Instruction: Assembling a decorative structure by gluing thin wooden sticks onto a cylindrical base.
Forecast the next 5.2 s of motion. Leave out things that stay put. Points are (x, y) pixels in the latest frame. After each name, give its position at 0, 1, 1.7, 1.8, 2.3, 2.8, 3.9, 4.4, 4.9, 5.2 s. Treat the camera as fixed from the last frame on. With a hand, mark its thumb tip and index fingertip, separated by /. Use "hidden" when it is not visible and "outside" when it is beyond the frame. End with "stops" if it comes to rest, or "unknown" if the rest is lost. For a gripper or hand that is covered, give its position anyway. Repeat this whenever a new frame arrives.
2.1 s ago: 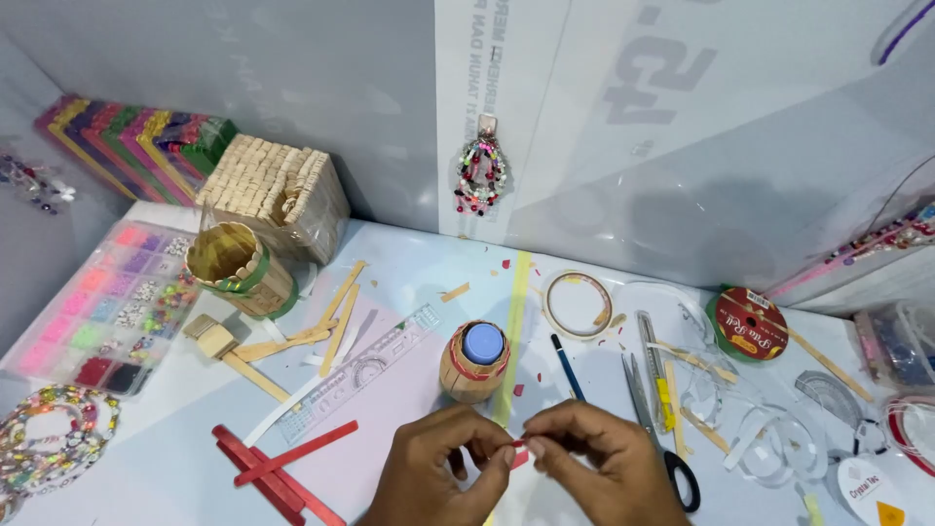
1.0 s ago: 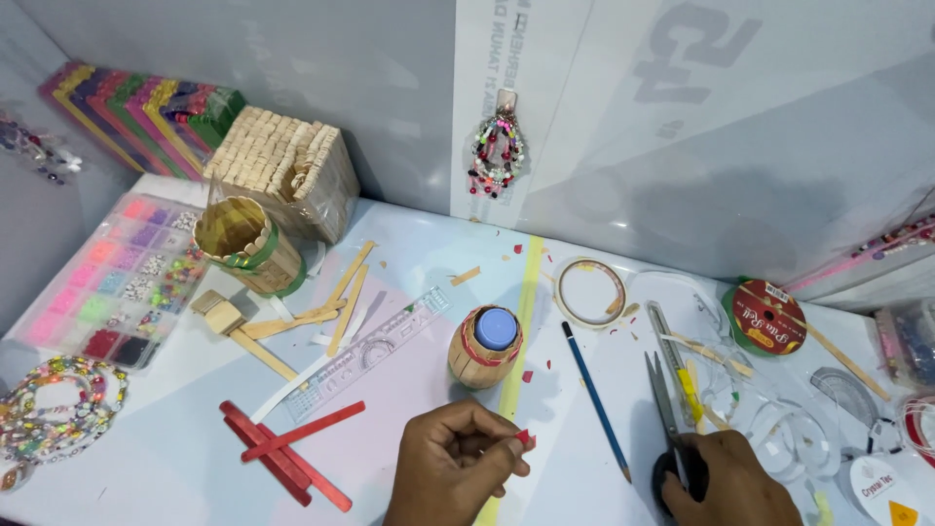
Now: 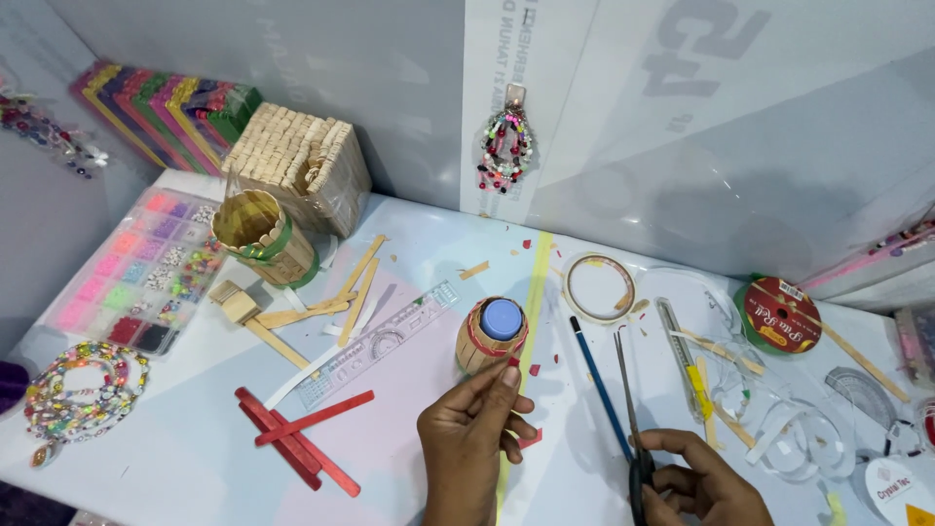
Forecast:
black-handled scissors: (637, 441) (604, 461) (588, 435) (589, 435) (592, 443) (597, 443) (591, 370) (618, 381) (597, 330) (597, 330)
small red stick piece: (513, 362) (543, 442) (534, 419) (535, 419) (535, 416) (537, 410) (511, 373) (523, 395) stops
left hand: (514, 373)/(518, 361) (535, 447)/(536, 455) (530, 417)/(532, 424) (530, 417)/(532, 426) (531, 418)/(539, 407) (533, 415)/(544, 403) (504, 382)/(512, 376) (516, 401)/(523, 398) (517, 402)/(525, 402) (515, 395)/(523, 394)
right hand: (639, 491)/(634, 444) (570, 515)/(599, 473) (563, 506)/(579, 454) (564, 506)/(579, 451) (565, 516)/(578, 460) (564, 518)/(584, 455) (570, 419)/(591, 381) (614, 420)/(615, 405) (537, 399)/(529, 396) (530, 390)/(527, 392)

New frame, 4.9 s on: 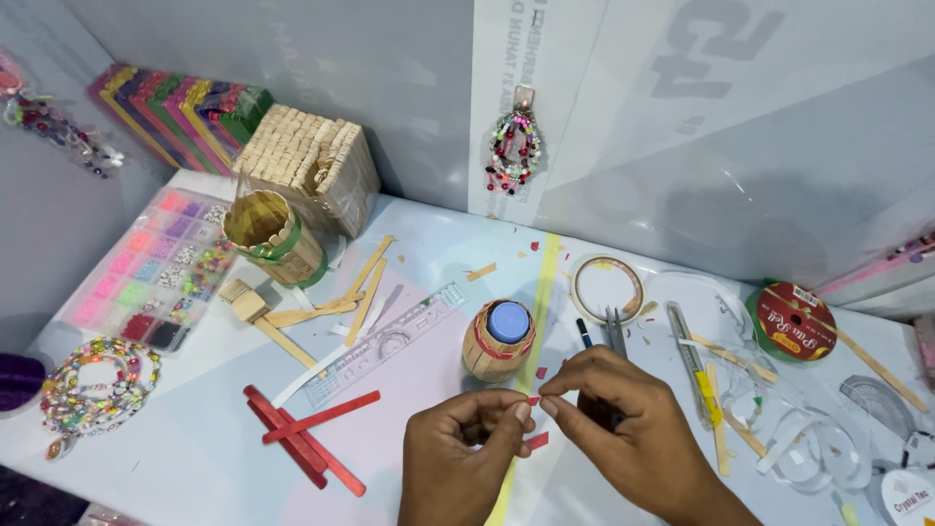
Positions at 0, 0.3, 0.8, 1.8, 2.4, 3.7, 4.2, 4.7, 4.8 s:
stick-covered bottle with blue cap and red and green bands: (498, 342) (498, 342) (498, 342) (495, 344) (496, 345) (500, 364) stops
small red stick piece: (532, 400) (531, 394) (525, 360) (519, 361) (518, 366) hidden (509, 352) stops
left hand: (525, 405)/(533, 406) (524, 399)/(532, 398) (495, 382)/(457, 311) (512, 376)/(470, 285) (516, 375)/(469, 290) (503, 380)/(459, 281) (514, 380)/(462, 279) stops
right hand: (546, 403)/(538, 399) (539, 394)/(536, 396) (536, 360)/(536, 365) (530, 366)/(528, 363) (523, 374)/(533, 360) (520, 371)/(527, 361) (518, 362)/(516, 339) stops

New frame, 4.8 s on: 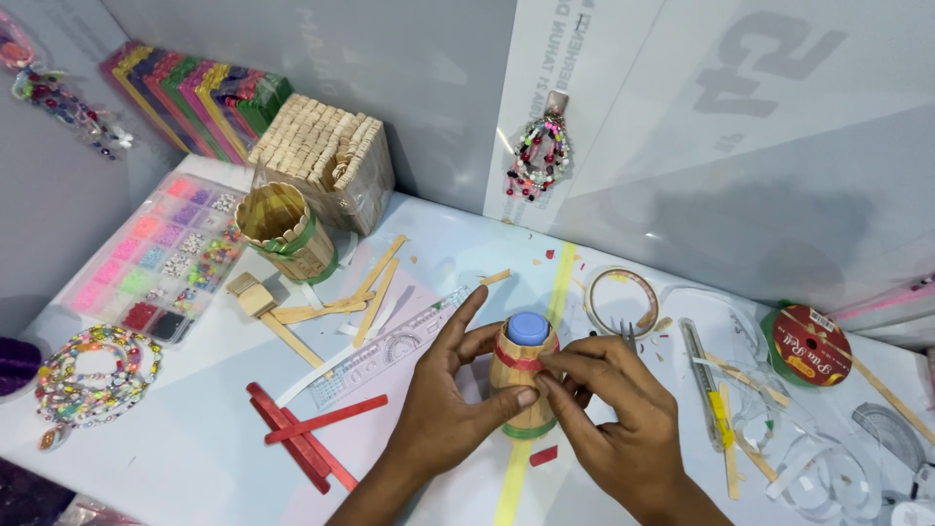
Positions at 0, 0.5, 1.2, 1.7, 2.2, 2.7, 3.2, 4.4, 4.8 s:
stick-covered bottle with blue cap and red and green bands: (524, 374) (526, 374) (530, 377) (539, 378) (542, 381) stops
left hand: (534, 393)/(483, 285) (535, 392)/(483, 284) (540, 397)/(486, 285) (554, 410)/(503, 292) (541, 404)/(530, 361) (539, 404)/(529, 401) (536, 395)/(528, 405) (533, 391)/(533, 399) (534, 394)/(535, 399)
right hand: (542, 380)/(545, 355) (551, 371)/(544, 354) (563, 364)/(558, 338) (537, 399)/(531, 334) (554, 405)/(543, 327) (551, 404)/(544, 335) stops

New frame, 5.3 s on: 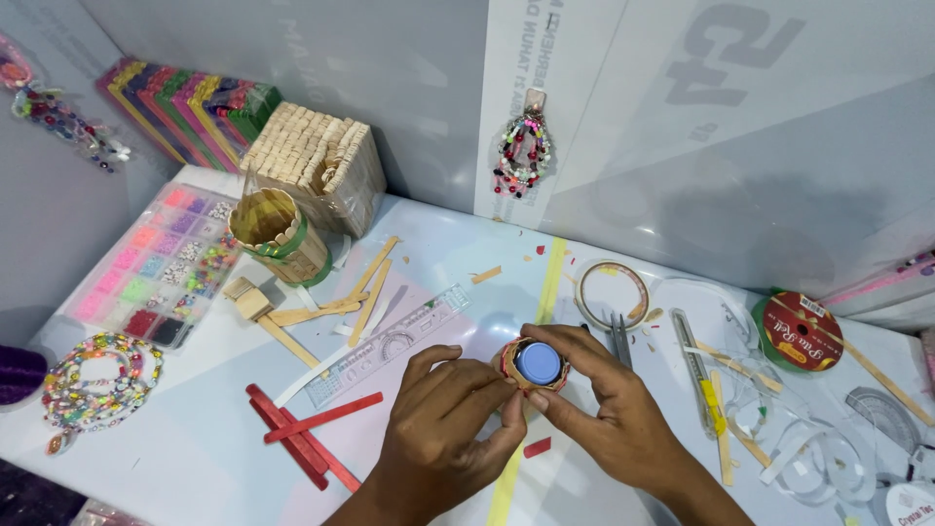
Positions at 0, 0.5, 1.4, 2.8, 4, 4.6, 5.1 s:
stick-covered bottle with blue cap and red and green bands: (530, 373) (531, 373) (528, 374) (522, 382) (525, 379) (500, 381) (494, 384)
left hand: (512, 388)/(513, 391) (517, 391)/(512, 396) (511, 391)/(506, 396) (472, 371)/(472, 288) (564, 405)/(565, 371) (548, 394)/(553, 344) (533, 370)/(537, 304)
right hand: (533, 394)/(524, 332) (533, 394)/(525, 328) (532, 395)/(523, 330) (506, 434)/(511, 324) (492, 408)/(487, 340) (473, 419)/(473, 364) (473, 422)/(489, 319)

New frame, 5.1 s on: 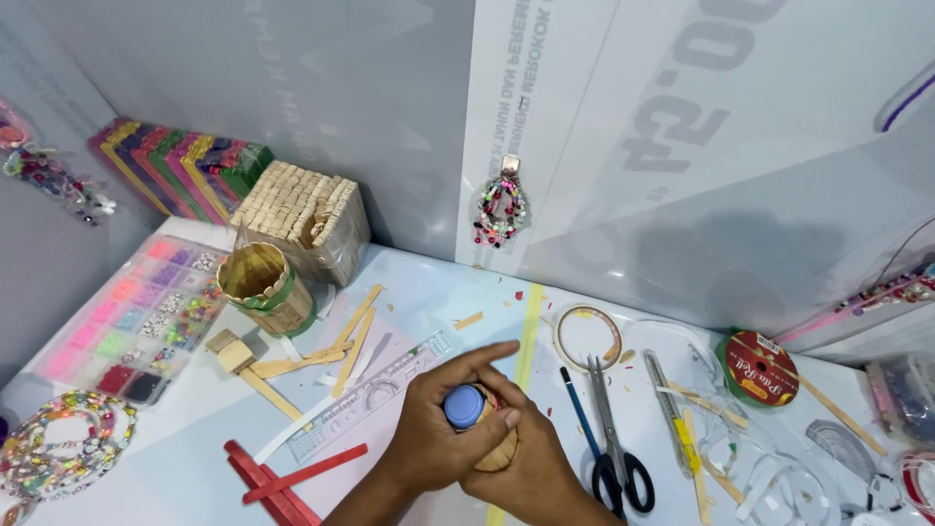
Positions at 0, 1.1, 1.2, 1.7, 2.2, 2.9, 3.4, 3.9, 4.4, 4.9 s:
stick-covered bottle with blue cap and red and green bands: (481, 425) (473, 407) (474, 392) (515, 316) (495, 329) (436, 318) (436, 327) (486, 362) (485, 366) (473, 368)
left hand: (518, 410)/(519, 347) (456, 348)/(437, 303) (407, 337)/(443, 305) (383, 326)/(401, 283) (415, 333)/(413, 280) (450, 330)/(441, 306) (457, 349)/(440, 306) (505, 426)/(425, 277) (510, 418)/(471, 297) (457, 348)/(440, 286)
right hand: (460, 465)/(474, 362) (463, 455)/(505, 369) (475, 445)/(507, 366) (499, 334)/(511, 253) (488, 344)/(523, 246) (515, 340)/(501, 328) (513, 354)/(503, 330) (542, 341)/(537, 313) (522, 391)/(503, 322) (468, 405)/(467, 371)

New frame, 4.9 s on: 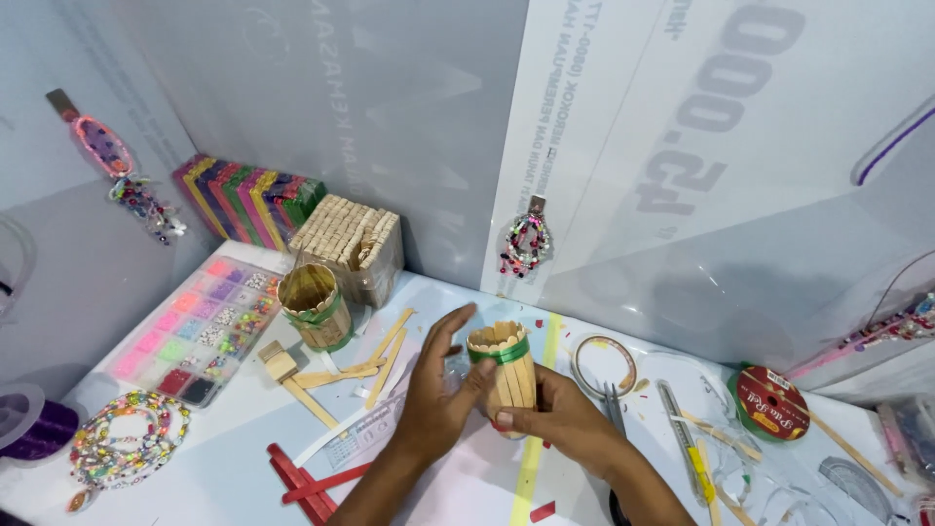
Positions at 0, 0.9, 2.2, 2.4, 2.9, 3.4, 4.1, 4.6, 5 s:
left hand: (490, 358)/(473, 306) (502, 386)/(507, 375) (489, 365)/(485, 387) (492, 369)/(479, 393) (498, 371)/(486, 396) (502, 374)/(501, 383) (508, 381)/(506, 381) (491, 368)/(465, 305) (503, 375)/(510, 334)
right hand: (495, 416)/(493, 386) (508, 418)/(528, 376) (495, 430)/(511, 349) (507, 436)/(519, 351) (507, 439)/(513, 360) (513, 427)/(519, 358) (510, 422)/(524, 353) (506, 397)/(514, 349) (500, 405)/(496, 366)

